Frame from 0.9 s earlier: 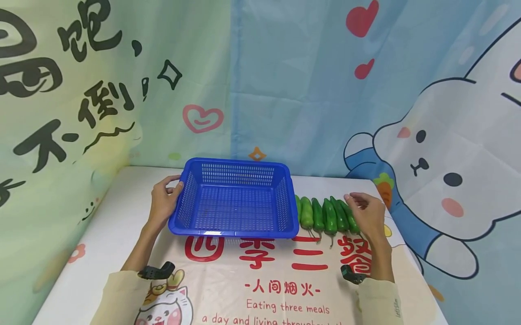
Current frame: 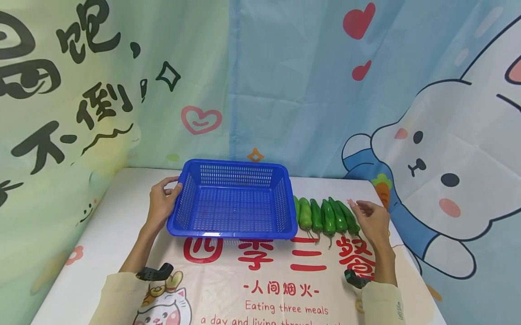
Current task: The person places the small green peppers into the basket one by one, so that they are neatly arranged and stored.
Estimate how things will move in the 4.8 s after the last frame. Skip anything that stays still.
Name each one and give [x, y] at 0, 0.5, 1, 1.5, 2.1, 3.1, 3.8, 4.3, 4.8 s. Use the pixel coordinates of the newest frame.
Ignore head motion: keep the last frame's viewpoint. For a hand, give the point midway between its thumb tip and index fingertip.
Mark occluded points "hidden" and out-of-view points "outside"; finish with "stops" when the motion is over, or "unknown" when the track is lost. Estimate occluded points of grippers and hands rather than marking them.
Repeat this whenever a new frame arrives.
small green pepper: [348, 218] [348, 218] [348, 218] [347, 216] [347, 216] [347, 215] [353, 210] [355, 204] [348, 200]

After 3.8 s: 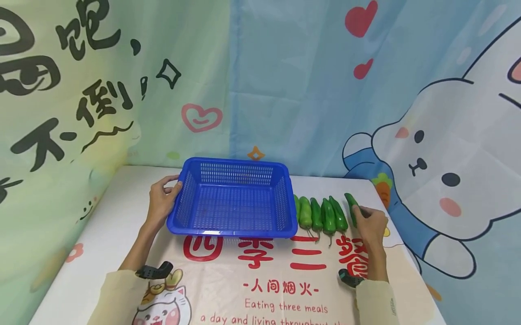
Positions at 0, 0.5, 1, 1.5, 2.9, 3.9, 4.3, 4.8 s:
small green pepper: [353, 209] [356, 204] [348, 199] [338, 196] [310, 188] [297, 186] [293, 185] [283, 185]
right hand: [360, 205] [366, 201] [357, 197] [348, 193] [321, 186] [307, 185] [302, 184] [293, 183]

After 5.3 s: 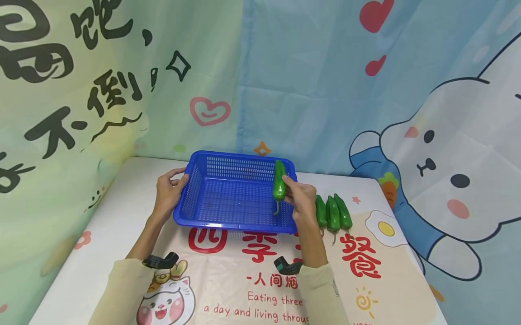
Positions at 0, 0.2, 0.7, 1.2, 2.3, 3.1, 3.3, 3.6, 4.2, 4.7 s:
small green pepper: [279, 181] [275, 180] [264, 182] [258, 183] [236, 184] [226, 186] [223, 186] [220, 186] [211, 188] [206, 189]
right hand: [290, 179] [284, 179] [274, 179] [268, 181] [247, 182] [237, 184] [235, 184] [231, 184] [222, 184] [218, 186]

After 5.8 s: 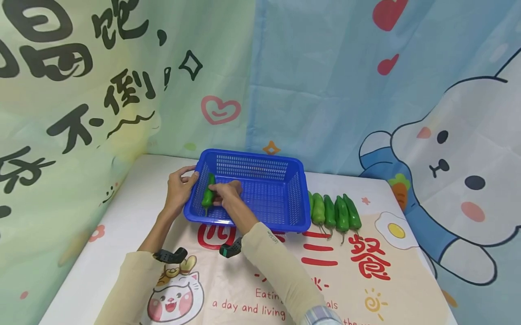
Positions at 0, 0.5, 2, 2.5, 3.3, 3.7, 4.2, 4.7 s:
right hand: [225, 186] [226, 187] [229, 191] [226, 190] [231, 190] [238, 188] [251, 184] [260, 179]

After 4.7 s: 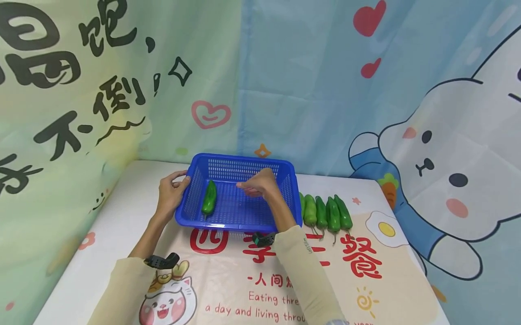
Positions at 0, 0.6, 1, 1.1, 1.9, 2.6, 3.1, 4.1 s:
right hand: [251, 181] [269, 178] [297, 176] [301, 176] [344, 189] [357, 203] [359, 210] [351, 211]

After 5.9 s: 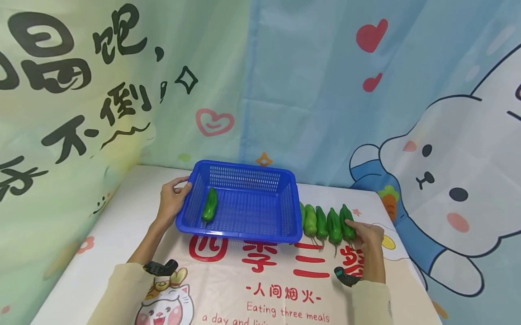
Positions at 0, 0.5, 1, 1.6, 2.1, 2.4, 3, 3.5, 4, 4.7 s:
small green pepper: [347, 223] [350, 219] [346, 208] [333, 200] [321, 198] [313, 195] [299, 192] [285, 188] [273, 190] [263, 193]
right hand: [358, 220] [359, 217] [354, 206] [342, 198] [330, 196] [322, 193] [307, 190] [294, 188] [281, 189] [271, 192]

